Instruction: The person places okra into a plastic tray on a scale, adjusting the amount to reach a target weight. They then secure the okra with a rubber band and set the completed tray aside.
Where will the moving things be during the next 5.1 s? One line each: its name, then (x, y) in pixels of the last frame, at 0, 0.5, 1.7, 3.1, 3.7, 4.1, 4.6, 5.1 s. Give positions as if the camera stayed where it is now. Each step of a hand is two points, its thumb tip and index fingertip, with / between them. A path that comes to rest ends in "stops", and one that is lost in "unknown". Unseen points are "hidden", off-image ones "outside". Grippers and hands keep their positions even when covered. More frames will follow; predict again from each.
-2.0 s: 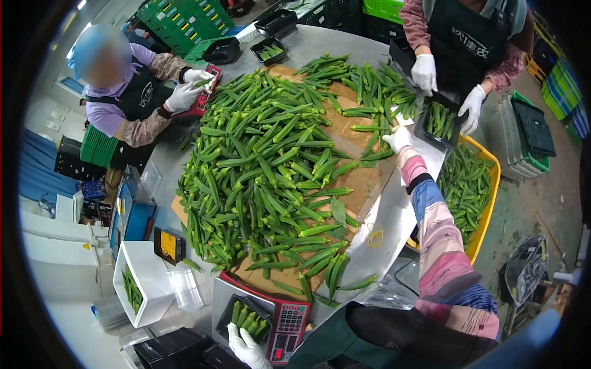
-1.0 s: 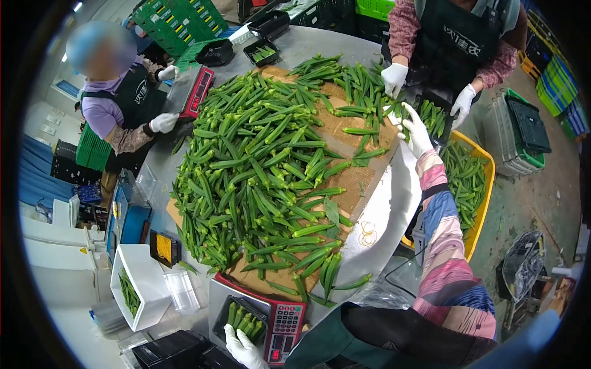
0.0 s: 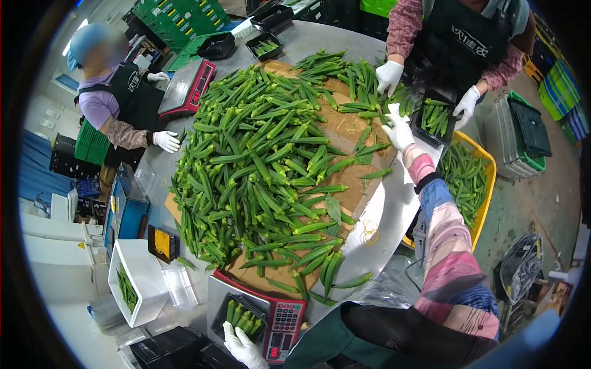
green okra pod: hidden (363, 146) (346, 97) hidden hidden hidden hidden hidden
left hand: (241, 331)/(229, 325) (240, 330)/(228, 324) (235, 345)/(228, 342) (226, 331)/(218, 323) (223, 334)/(215, 328) stops
right hand: (380, 127)/(383, 114) (359, 137)/(357, 134) (348, 84)/(341, 83) (383, 113)/(379, 108) (335, 148)/(336, 142) (340, 149)/(339, 142) (336, 175)/(335, 164) (340, 157)/(334, 146)

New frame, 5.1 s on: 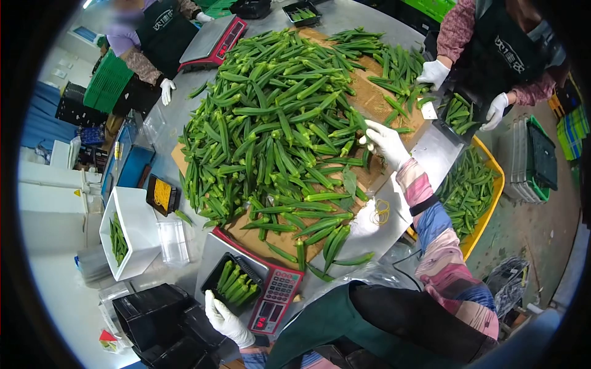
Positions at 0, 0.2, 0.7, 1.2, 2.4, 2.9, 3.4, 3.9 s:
green okra pod: (361, 125) (369, 123) (367, 126) (401, 132) hidden hidden hidden hidden
green okra pod: hidden hidden hidden hidden hidden hidden (345, 149) (368, 141)
right hand: (368, 131)/(363, 120) (373, 130)/(369, 118) (380, 125)/(368, 120) (400, 117)/(396, 106) (374, 133)/(372, 127) (352, 138)/(356, 133) (346, 144)/(348, 139) (366, 116)/(360, 112)

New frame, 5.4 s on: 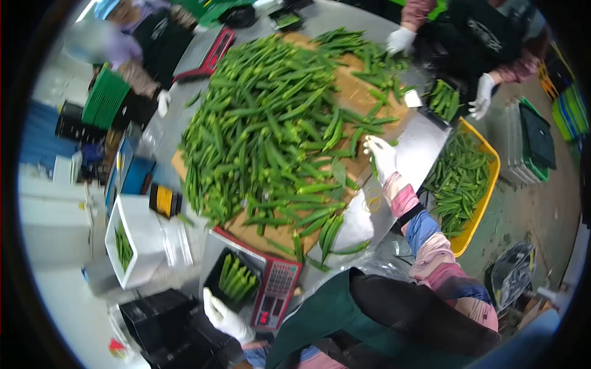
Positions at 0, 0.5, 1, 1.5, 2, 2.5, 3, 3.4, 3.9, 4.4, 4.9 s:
green okra pod: (374, 162) (382, 144) stops
left hand: (214, 300)/(208, 293) (215, 306)/(209, 299) (219, 295)/(213, 284) (228, 284)/(220, 277) (232, 262)/(223, 251) (228, 268)/(225, 252) (239, 269)/(234, 258) (192, 320)/(184, 313) (201, 356)/(196, 351) (183, 330)/(183, 324) (200, 315)/(204, 313)
right hand: (369, 142)/(367, 137) (332, 150)/(333, 141) (422, 183)/(426, 173) (445, 204)/(451, 198) (459, 200)/(462, 200) (475, 196)/(474, 196) (457, 209)/(461, 206) (402, 182)/(403, 170) (263, 276)/(247, 271) (259, 276)/(246, 263) (255, 273)/(245, 259)

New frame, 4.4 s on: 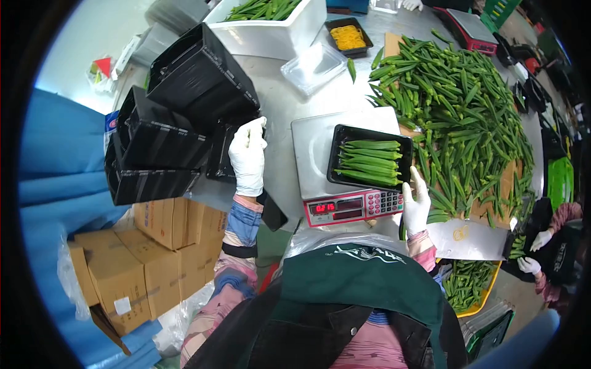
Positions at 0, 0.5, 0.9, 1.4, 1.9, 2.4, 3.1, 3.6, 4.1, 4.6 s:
left hand: (259, 127)/(264, 123) (303, 140)/(308, 144) (338, 148)/(339, 133) (327, 154)/(327, 139) (343, 163)/(343, 147) unknown
right hand: (404, 187)/(412, 169) (404, 182)/(412, 165) (378, 183)/(382, 161) (373, 180)/(373, 157) (372, 180)/(373, 156) (371, 180)/(374, 156) (373, 181)/(376, 157) (407, 170)/(414, 157) (406, 194)/(407, 185) (397, 164)/(398, 154)

